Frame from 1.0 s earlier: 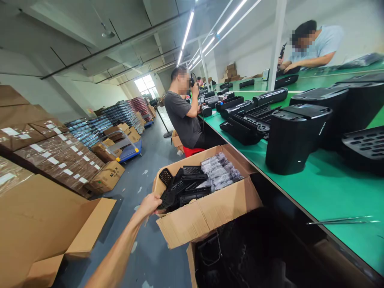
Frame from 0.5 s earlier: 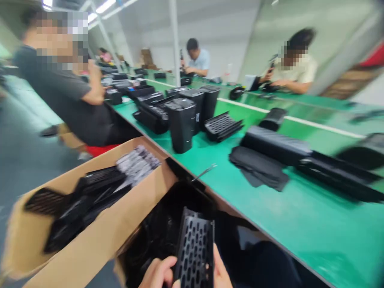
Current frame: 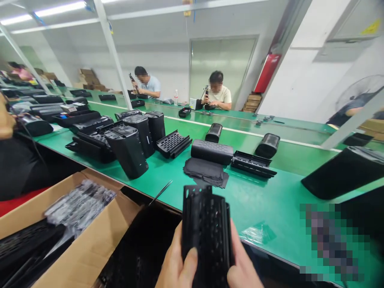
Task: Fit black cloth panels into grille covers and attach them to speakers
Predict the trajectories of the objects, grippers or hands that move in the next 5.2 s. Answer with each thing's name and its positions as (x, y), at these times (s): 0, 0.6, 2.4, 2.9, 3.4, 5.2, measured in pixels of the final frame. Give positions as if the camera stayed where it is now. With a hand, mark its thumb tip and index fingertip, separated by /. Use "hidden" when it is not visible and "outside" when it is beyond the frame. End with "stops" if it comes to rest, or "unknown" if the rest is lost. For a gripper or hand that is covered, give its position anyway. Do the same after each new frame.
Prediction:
stack of black grille covers: (206, 236) (248, 190) (261, 147) (259, 158) stops
black speaker body: (267, 146) (267, 146) (267, 146) (267, 146) (293, 139) (159, 145)
left hand: (190, 248)/(184, 220) (248, 211)/(229, 174) (233, 155)/(229, 172) unknown

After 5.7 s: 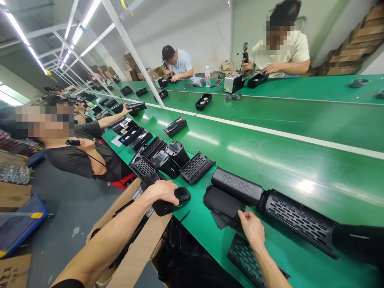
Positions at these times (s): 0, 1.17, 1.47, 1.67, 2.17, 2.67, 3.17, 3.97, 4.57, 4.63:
black slotted grille cover: (250, 261) (250, 261) (250, 261) (254, 266) (265, 267) (265, 265) (265, 260) (266, 256) stops
black speaker body: (173, 201) (172, 193) stops
black cloth panel: (225, 204) (256, 274) (260, 264) (260, 264) (275, 269) (276, 268) (276, 263) (279, 260) (276, 260) (275, 260)
left hand: (177, 203)/(176, 192) (242, 260)/(241, 256) (243, 245)/(245, 233) (241, 240)/(242, 235) (249, 237)/(249, 230) (245, 230)/(249, 225) (247, 224)/(248, 219) (250, 224)/(252, 218) (243, 225)/(246, 216) (242, 226)/(245, 216)
right hand: (240, 210)/(241, 217) outside (279, 285)/outside (284, 277)/(287, 274) (302, 275)/(296, 269) (307, 279)/(299, 269) outside/(305, 262) outside/(306, 268) outside/(300, 264) outside/(298, 264)

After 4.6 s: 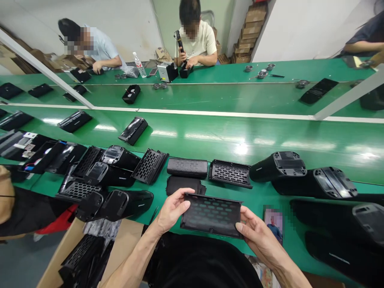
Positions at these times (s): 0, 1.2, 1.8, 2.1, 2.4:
black slotted grille cover: (212, 215) (198, 216) (185, 226) (174, 233) (173, 237)
black cloth panel: (212, 215) (201, 215) (191, 224) (182, 230) (182, 234)
left hand: (190, 202)/(193, 192) (180, 210)/(184, 196) (162, 194)/(180, 208) (167, 212)/(182, 213) (167, 232)/(180, 225)
right hand: (238, 219)/(231, 206) (215, 217)/(217, 201) (208, 205)/(204, 207) (194, 209)/(194, 211) (191, 209)/(190, 212)

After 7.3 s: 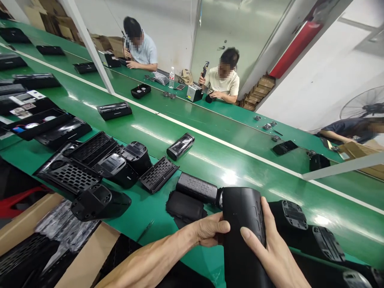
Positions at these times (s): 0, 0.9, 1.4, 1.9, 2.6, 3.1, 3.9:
black slotted grille cover: (231, 236) (257, 198) (223, 193) (214, 216) (201, 251) (198, 253) (204, 257)
black speaker body: (245, 238) (247, 209) (214, 206) (179, 213) (205, 235) (197, 249) (202, 259)
left hand: (231, 227)/(249, 221) (230, 199)/(231, 140) (220, 199)/(225, 163) (193, 200)/(202, 180) (215, 238)/(215, 206) (209, 223)/(205, 212) (208, 227)/(205, 215)
right hand: (244, 222)/(262, 198) (272, 248)/(310, 232) outside/(327, 234) (232, 258)/(247, 215) (262, 273)/(262, 242) (253, 264)/(243, 249) (248, 266)/(236, 255)

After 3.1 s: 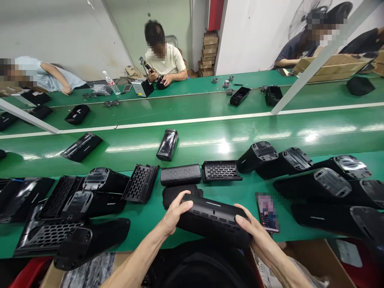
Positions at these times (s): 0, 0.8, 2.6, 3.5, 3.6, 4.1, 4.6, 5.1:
black slotted grille cover: (213, 224) (221, 224) (237, 135) stops
black speaker body: (213, 221) (221, 226) (236, 137) stops
black cloth panel: (176, 194) (176, 194) (176, 194) (178, 196) (179, 194) (218, 168) (220, 170) (222, 168)
left hand: (191, 201)/(191, 193) (193, 205)/(193, 195) (156, 215)/(158, 218) (169, 201)/(171, 200) (174, 199)/(174, 195) (209, 171)/(208, 166) (208, 174)/(206, 177) (201, 166)/(199, 171)

